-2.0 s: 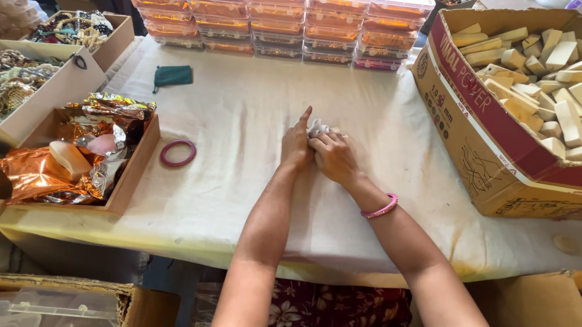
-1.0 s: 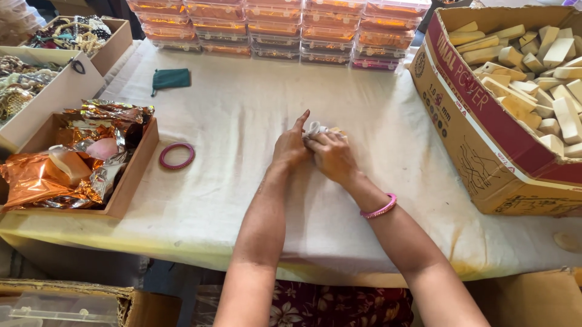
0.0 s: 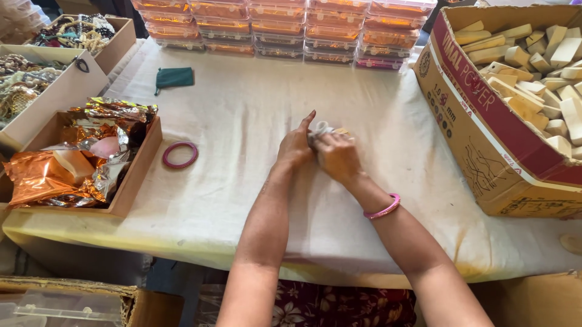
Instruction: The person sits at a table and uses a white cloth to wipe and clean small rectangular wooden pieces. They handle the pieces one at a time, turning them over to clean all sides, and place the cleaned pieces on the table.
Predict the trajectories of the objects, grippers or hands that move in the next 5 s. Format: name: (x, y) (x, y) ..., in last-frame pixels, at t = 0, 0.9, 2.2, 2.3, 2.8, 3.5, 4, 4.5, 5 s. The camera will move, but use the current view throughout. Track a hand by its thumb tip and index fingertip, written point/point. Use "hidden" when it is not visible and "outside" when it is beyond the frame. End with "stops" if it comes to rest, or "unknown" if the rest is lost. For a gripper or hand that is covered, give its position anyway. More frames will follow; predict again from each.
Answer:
white cloth: (321, 131) (322, 133) (342, 127) (339, 128) (324, 131) (336, 130) (336, 130) (339, 128) (342, 127)
small rectangular wooden piece: (339, 132) (339, 133) (326, 139) stops
left hand: (311, 148)/(312, 110) (312, 150)/(314, 112) (326, 156)/(318, 116) (327, 153)/(317, 115) (321, 148)/(316, 121) (323, 155)/(317, 112) stops
right hand: (319, 149)/(314, 140) (324, 147)/(317, 139) (345, 137)/(340, 129) (341, 140)/(337, 131) (329, 146)/(325, 139) (337, 141)/(331, 137) (339, 138)/(333, 132) stops

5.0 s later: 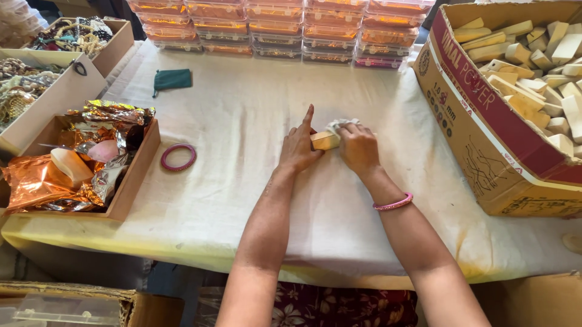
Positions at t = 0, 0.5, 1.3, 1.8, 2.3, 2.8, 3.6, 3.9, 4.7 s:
white cloth: (341, 125) (340, 126) (319, 131) (303, 131) (299, 133) (335, 122) (304, 135) (330, 114) (332, 128)
small rectangular wooden piece: (324, 136) (325, 136) (338, 127) (293, 111) (298, 111) (325, 127) (294, 115) (317, 136) (317, 136)
small rectangular wooden piece: (326, 144) (327, 143) (349, 134) (300, 110) (306, 111) (330, 130) (301, 114) (322, 138) (322, 138)
left hand: (322, 153)/(310, 105) (322, 153)/(311, 105) (317, 149)/(309, 105) (289, 110)/(292, 105) (287, 111)/(305, 111) (329, 134)/(329, 117) (286, 114)/(292, 107) (315, 124)/(323, 113) (325, 147)/(317, 112)
right hand: (341, 136)/(335, 131) (342, 136)/(338, 126) (321, 150)/(317, 144) (321, 145)/(314, 131) (309, 157)/(295, 147) (346, 127)/(340, 120) (310, 157)/(299, 149) (338, 132)/(332, 116) (333, 142)/(328, 134)

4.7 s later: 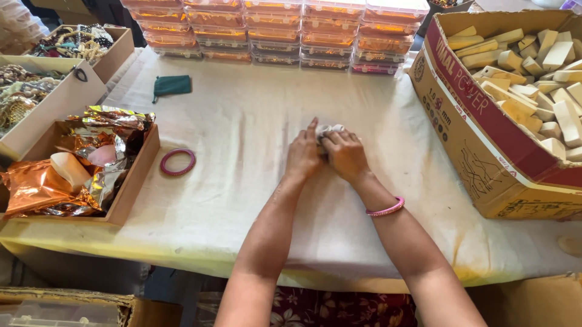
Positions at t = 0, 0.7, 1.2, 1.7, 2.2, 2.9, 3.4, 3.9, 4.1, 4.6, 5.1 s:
white cloth: (328, 132) (326, 112) (327, 112) (324, 113) (305, 115) (324, 117) (325, 113) (320, 113) (305, 127) (307, 124) (310, 117)
small rectangular wooden piece: (313, 140) (313, 140) (312, 144) (307, 142) (300, 144) (307, 139) (308, 139) (304, 138) (295, 145) (297, 143) (298, 136)
small rectangular wooden piece: (319, 142) (319, 142) (318, 146) (313, 144) (306, 146) (312, 142) (315, 142) (311, 140) (301, 147) (301, 146) (304, 138)
left hand: (322, 150)/(314, 117) (310, 124)/(319, 121) (310, 128)/(319, 120) (305, 128)/(312, 116) (290, 129)/(303, 124) (286, 116)/(314, 116) (288, 118)/(315, 117) (281, 118)/(311, 114) (270, 119)/(302, 112) (270, 118)/(303, 111) (294, 122)/(300, 114)
right hand: (329, 146)/(324, 138) (329, 137)/(321, 120) (331, 138)/(321, 123) (327, 141)/(316, 127) (311, 139)/(304, 127) (325, 134)/(318, 119) (325, 137)/(317, 120) (321, 141)/(313, 125) (315, 147)/(305, 132) (317, 143)/(308, 129) (316, 141)/(314, 123)

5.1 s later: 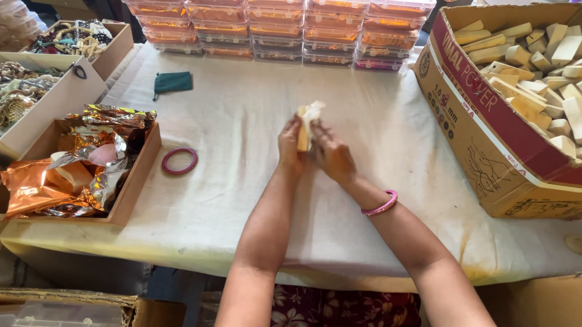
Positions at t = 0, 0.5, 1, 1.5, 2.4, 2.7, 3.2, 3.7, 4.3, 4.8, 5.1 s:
white cloth: (313, 114) (330, 105) (330, 107) (314, 112) (302, 126) (332, 103) (300, 131) (326, 119) (336, 113) (327, 125) (335, 121)
small rectangular wooden piece: (301, 133) (313, 134) (316, 131) (305, 140) (291, 109) (317, 135) (287, 113) (310, 126) (314, 130) (316, 133) (318, 135)
small rectangular wooden piece: (306, 134) (319, 135) (320, 132) (310, 141) (299, 107) (322, 137) (295, 111) (317, 127) (319, 132) (321, 137) (322, 140)
left hand: (297, 118)/(303, 110) (309, 123)/(317, 113) (315, 119)/(317, 107) (301, 123)/(308, 111) (282, 116)/(290, 105) (315, 122)/(320, 113) (282, 117)/(286, 108) (304, 118)/(305, 104) (331, 141)/(319, 105) (311, 136)/(304, 112) (326, 146)/(305, 111)
right hand: (319, 138)/(317, 119) (333, 128)/(332, 108) (330, 127)/(328, 109) (315, 143)/(306, 125) (313, 146)/(305, 129) (331, 129)/(327, 110) (310, 150)/(303, 137) (328, 134)/(331, 116) (341, 127)/(333, 113) (322, 140)/(313, 135) (335, 135)/(330, 123)

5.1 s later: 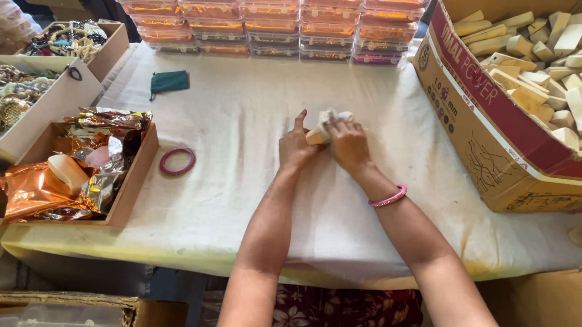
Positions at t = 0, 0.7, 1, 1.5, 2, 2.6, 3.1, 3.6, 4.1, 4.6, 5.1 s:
white cloth: (334, 120) (327, 123) (340, 118) (337, 118) (336, 118) (335, 117) (337, 105) (318, 109) (311, 123) (311, 126) (316, 117)
small rectangular wooden piece: (316, 134) (317, 135) (317, 135) (314, 134) (314, 135) (312, 137) (301, 122) (302, 126) (309, 119) (303, 124) (295, 130)
small rectangular wooden piece: (320, 140) (321, 141) (322, 141) (318, 139) (319, 142) (311, 153) stops
left hand: (325, 145)/(303, 110) (308, 136)/(302, 109) (322, 147)/(306, 111) (322, 144)/(302, 111) (327, 152)/(302, 111) (320, 144)/(309, 124) (296, 116)/(297, 123) (305, 119)/(305, 111) (292, 111)/(309, 113) (295, 111)/(309, 114) (314, 122)/(313, 122)
right hand: (334, 134)/(329, 122) (317, 143)/(310, 134) (339, 132)/(335, 121) (341, 135)/(334, 119) (340, 134)/(335, 123) (342, 132)/(337, 121) (339, 129)/(332, 113) (320, 138)/(310, 123) (309, 146)/(299, 136) (309, 149)/(302, 142) (326, 135)/(318, 121)

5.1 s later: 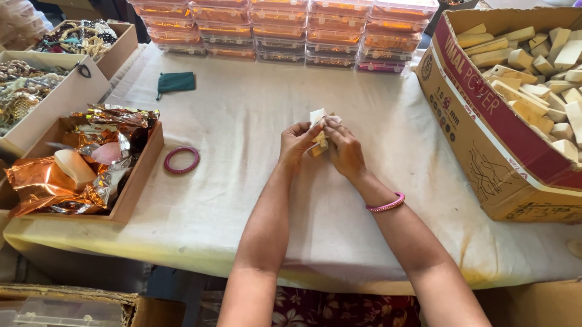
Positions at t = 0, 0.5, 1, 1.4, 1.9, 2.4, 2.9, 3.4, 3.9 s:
white cloth: (321, 121) (316, 142) (327, 132) (332, 126) (325, 114) (308, 129) (307, 148) (307, 133) (308, 134)
small rectangular wooden piece: (312, 123) (304, 129) (298, 131) (298, 131) (298, 131) (298, 131) (298, 131) hidden hidden
small rectangular wooden piece: (319, 150) (319, 150) (321, 142) (323, 138) (315, 150) (313, 117) (303, 122) (314, 117) (317, 116)
left hand: (319, 126)/(317, 126) (290, 127)/(287, 121) (325, 148)/(318, 140) (324, 142)/(319, 130) (310, 125)/(317, 123) (306, 124)/(312, 115) (293, 122)/(299, 106) (292, 115)/(311, 109) (280, 114)/(312, 112)
right hand: (330, 139)/(322, 125) (318, 155)/(310, 143) (332, 144)/(326, 137) (339, 140)/(336, 131) (327, 140)/(319, 123) (317, 147)/(308, 137) (317, 157)/(312, 155) (316, 153)/(304, 143) (304, 156)/(307, 143)

